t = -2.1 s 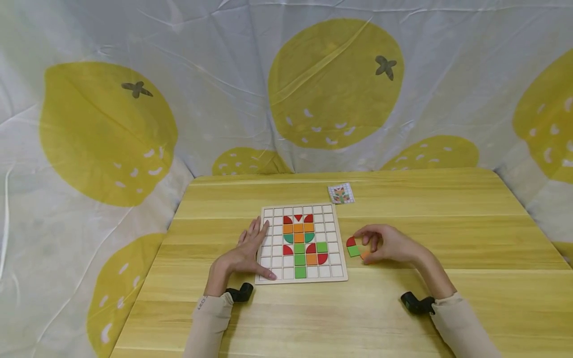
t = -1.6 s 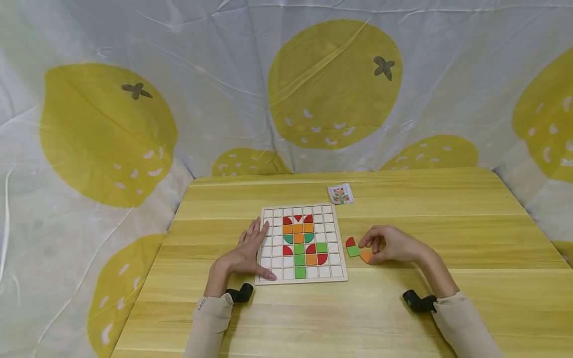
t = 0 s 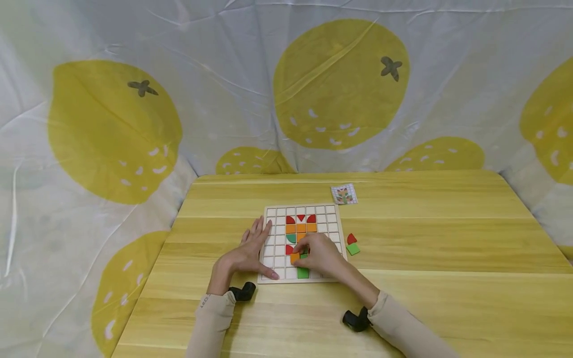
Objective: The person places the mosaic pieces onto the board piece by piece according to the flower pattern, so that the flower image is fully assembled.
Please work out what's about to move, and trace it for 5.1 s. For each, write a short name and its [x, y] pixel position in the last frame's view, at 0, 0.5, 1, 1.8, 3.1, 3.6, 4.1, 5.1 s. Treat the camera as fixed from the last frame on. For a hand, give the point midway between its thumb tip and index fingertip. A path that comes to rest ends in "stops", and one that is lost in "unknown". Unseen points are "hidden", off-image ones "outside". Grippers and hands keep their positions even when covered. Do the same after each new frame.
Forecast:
green square mosaic tile: [354, 249] [354, 249] [354, 249] [354, 249] [354, 249] [354, 249] [352, 250] [343, 239]
right hand: [287, 262] [288, 263] [286, 263] [339, 242] [349, 243] [350, 242] [349, 252] [340, 243]

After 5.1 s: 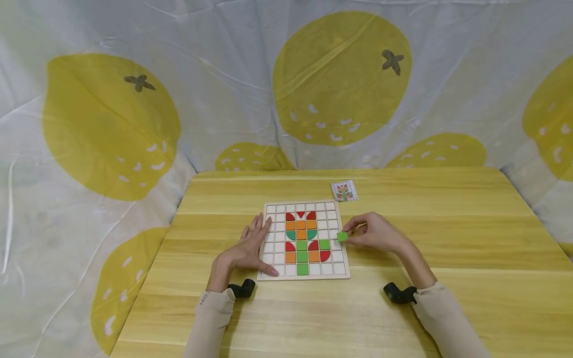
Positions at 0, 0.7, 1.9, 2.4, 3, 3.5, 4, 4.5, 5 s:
green square mosaic tile: [343, 237] [285, 247] [279, 249] stops
right hand: [339, 241] [279, 249] [272, 249] [273, 246] [340, 217] [351, 232] [343, 236] [344, 237] [346, 233]

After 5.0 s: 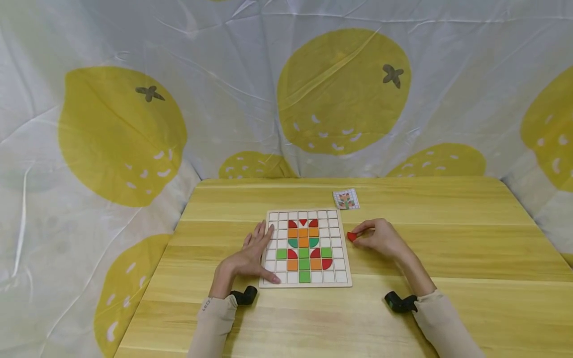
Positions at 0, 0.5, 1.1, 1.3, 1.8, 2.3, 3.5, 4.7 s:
red quarter-circle mosaic tile: [352, 237] [319, 245] [284, 263] stops
right hand: [348, 240] [314, 249] [279, 268] [278, 269] [277, 270] [275, 269] [282, 260] [357, 215]

